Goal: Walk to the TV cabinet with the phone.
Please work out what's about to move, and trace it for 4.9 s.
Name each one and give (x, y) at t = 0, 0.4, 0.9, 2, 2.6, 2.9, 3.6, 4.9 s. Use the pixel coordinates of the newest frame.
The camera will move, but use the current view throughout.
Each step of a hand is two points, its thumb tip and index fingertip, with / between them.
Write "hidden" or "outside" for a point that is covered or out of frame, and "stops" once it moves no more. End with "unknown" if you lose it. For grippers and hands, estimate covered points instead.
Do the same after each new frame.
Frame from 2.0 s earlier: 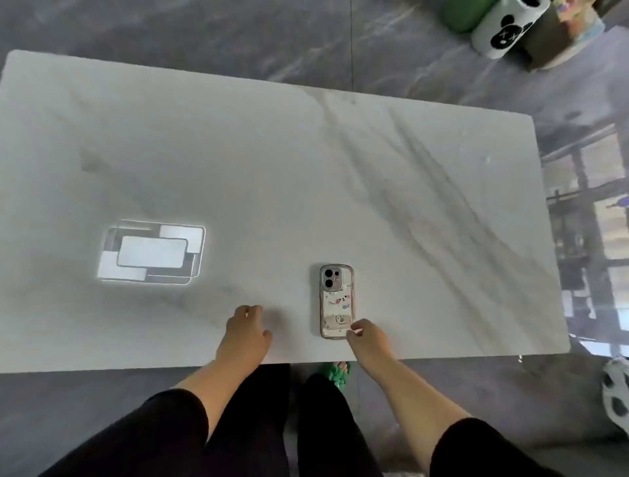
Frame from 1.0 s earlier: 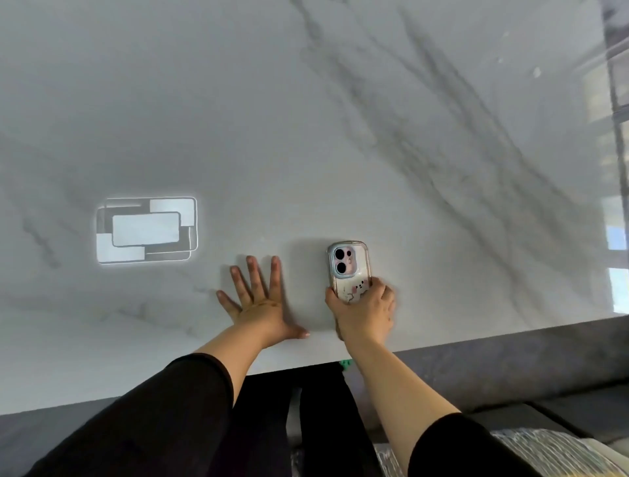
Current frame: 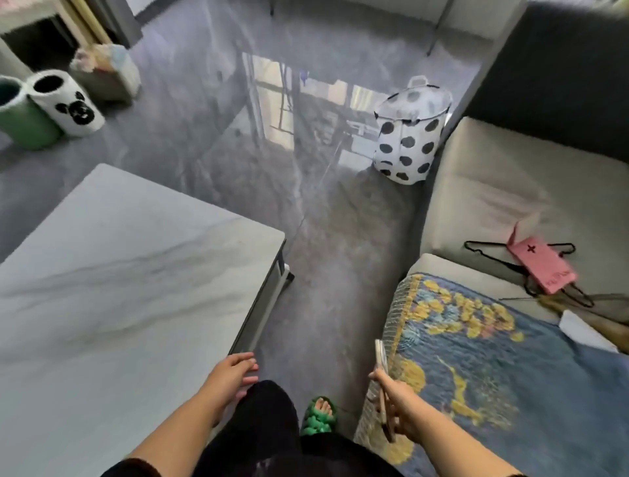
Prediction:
phone in a clear decorated case: (385, 389) (398, 250) (415, 143) (202, 26) (32, 16) outside outside outside
left hand: (251, 363)/(257, 358) (282, 243)/(286, 247) (301, 147)/(302, 153) (146, 91)/(149, 89) (52, 91)/(59, 92) outside outside outside
right hand: (368, 373)/(371, 396) (382, 249)/(386, 270) (401, 152)/(411, 169) (211, 51)/(220, 55) (48, 44)/(59, 48) outside outside outside

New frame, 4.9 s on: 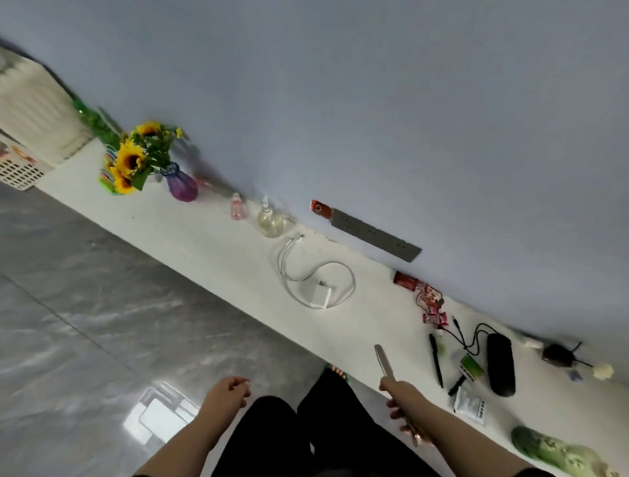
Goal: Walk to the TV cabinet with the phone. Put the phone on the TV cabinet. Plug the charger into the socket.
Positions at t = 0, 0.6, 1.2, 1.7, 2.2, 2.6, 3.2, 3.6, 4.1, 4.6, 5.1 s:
phone in a clear decorated case: (396, 393) (333, 288) (358, 307) (359, 297) (337, 286) stops
white charger adapter: (321, 295) (321, 295) (321, 295) (321, 295) (321, 295) (321, 293) (334, 234) (338, 230) stops
left hand: (245, 386)/(250, 388) (263, 289)/(268, 292) (316, 316)/(312, 271) (323, 318)/(311, 272) (322, 318)/(313, 270) (305, 301)/(312, 263) (322, 282)/(310, 246) stops
right hand: (379, 386)/(382, 398) (329, 312)/(335, 330) (348, 322)/(375, 343) (346, 312)/(377, 331) (340, 307)/(373, 312) (311, 294)/(330, 297) (331, 234)/(327, 239) (335, 232)/(330, 236) (337, 229)/(335, 229) (338, 226)/(335, 228) (339, 223)/(336, 228)

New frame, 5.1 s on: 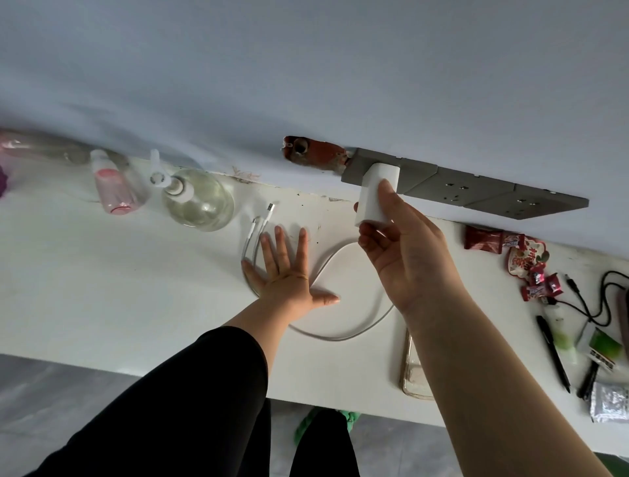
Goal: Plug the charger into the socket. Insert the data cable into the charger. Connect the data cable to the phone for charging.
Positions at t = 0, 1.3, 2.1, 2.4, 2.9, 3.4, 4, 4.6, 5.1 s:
white data cable: (336, 338) (324, 261) (325, 361) (345, 364) (344, 360) (343, 353) (340, 351) (341, 340) (347, 333)
left hand: (343, 297)/(300, 228) (272, 322)/(223, 249) (312, 280)/(268, 240) (315, 286)/(265, 240) (316, 286)/(265, 241) (317, 288)/(269, 240) (317, 288)/(269, 241) (258, 309)/(248, 268) (254, 313)/(248, 266)
right hand: (380, 186)/(368, 198) (274, 265)/(275, 257) (341, 277)/(328, 268) (366, 261)/(354, 258) (362, 248)/(347, 250) (362, 243)/(347, 246) (363, 242)/(348, 244) (267, 357)/(275, 328) (311, 365)/(302, 377)

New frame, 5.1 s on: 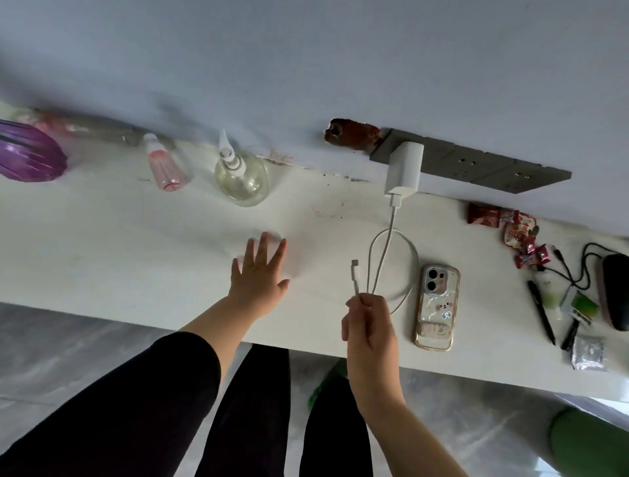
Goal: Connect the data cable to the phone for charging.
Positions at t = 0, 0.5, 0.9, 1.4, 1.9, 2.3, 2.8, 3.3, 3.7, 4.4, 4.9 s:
phone in a clear decorated case: (437, 307) (437, 307) (437, 307) (442, 309) (472, 337) outside hidden hidden hidden outside outside
white data cable: (378, 280) (440, 325) (483, 268) (480, 272) (500, 275) outside hidden hidden hidden hidden hidden
left hand: (288, 277)/(282, 237) (458, 321)/(458, 320) (477, 318)/(484, 310) (434, 312)/(479, 332) (469, 368)/(492, 323) outside unknown
right hand: (351, 304)/(346, 311) (528, 355)/(512, 356) (522, 373)/(511, 372) (548, 364)/(534, 362) (580, 353)/(557, 349) outside unknown

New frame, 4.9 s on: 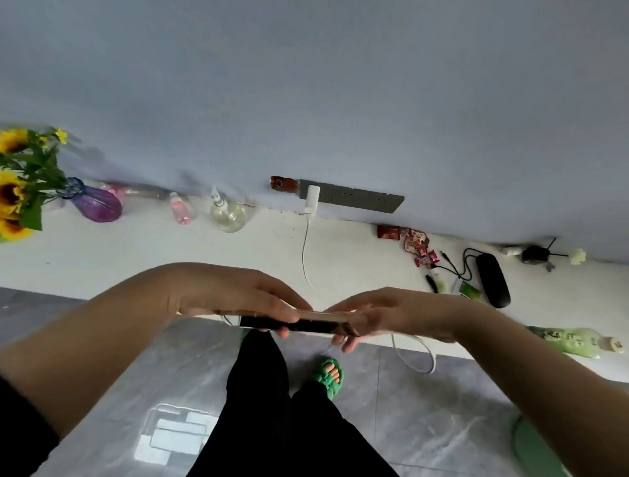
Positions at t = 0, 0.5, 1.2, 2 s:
phone in a clear decorated case: (295, 323) (253, 276) (252, 262) (247, 256)
white data cable: (413, 359) (270, 370) (272, 316) (278, 310)
left hand: (297, 316)/(312, 313) (224, 234)/(236, 245) (231, 250)/(237, 242) (228, 251)/(233, 246)
right hand: (342, 322)/(323, 322) (282, 278)/(262, 296) (275, 272)/(266, 282) (270, 275)/(268, 275)

